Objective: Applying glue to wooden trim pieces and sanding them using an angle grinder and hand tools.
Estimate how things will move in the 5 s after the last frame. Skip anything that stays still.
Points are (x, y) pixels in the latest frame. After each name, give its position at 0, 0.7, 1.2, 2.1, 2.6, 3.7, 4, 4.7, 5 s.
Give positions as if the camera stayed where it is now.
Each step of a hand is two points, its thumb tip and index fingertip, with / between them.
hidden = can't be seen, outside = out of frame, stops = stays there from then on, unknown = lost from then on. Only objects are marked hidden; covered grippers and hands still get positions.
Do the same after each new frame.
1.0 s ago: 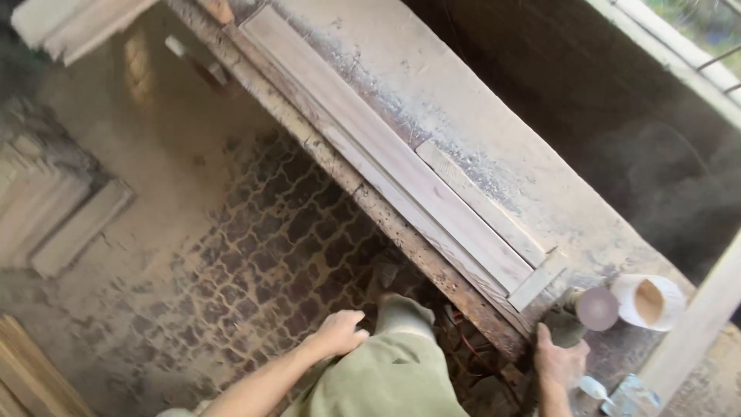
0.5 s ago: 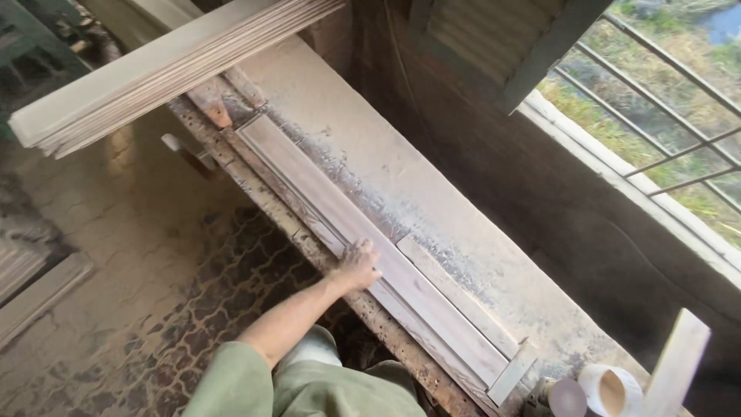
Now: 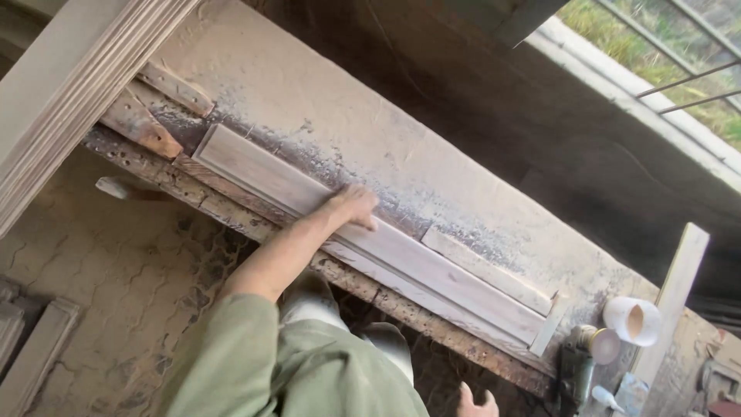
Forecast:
pale wooden trim plank: (370, 237) (315, 286) (226, 254) hidden hidden hidden hidden hidden hidden
pale wooden trim plank: (667, 313) (667, 313) (667, 313) (667, 313) (667, 313) (657, 400) outside outside (462, 354)
small blue-white square sheet: (632, 393) (632, 393) (632, 393) (632, 393) (632, 393) (632, 393) outside outside (603, 416)
left hand: (370, 227)/(363, 214) (308, 283)/(291, 273) (243, 288)/(234, 259) (229, 118)/(219, 104) (380, 317)/(371, 314) (437, 390)/(426, 386) (433, 406)/(420, 403) outside outside
right hand: (464, 384)/(489, 393) (373, 286)/(363, 281) (274, 264)/(269, 254) (280, 368)/(274, 366) (317, 412)/(314, 406) outside outside outside outside/(520, 387)

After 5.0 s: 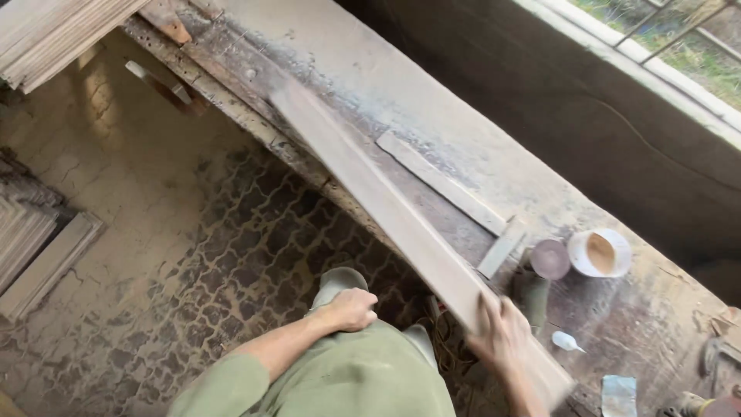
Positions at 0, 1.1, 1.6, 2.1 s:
pale wooden trim plank: (417, 240) (342, 97) (334, 101) (312, 102)
left hand: (368, 314)/(363, 311) (321, 140)/(324, 130) (328, 154)/(324, 142) (337, 187)/(325, 181)
right hand: (474, 334)/(484, 290) (401, 208)/(410, 186) (423, 224)/(433, 206) (502, 274)/(538, 284)

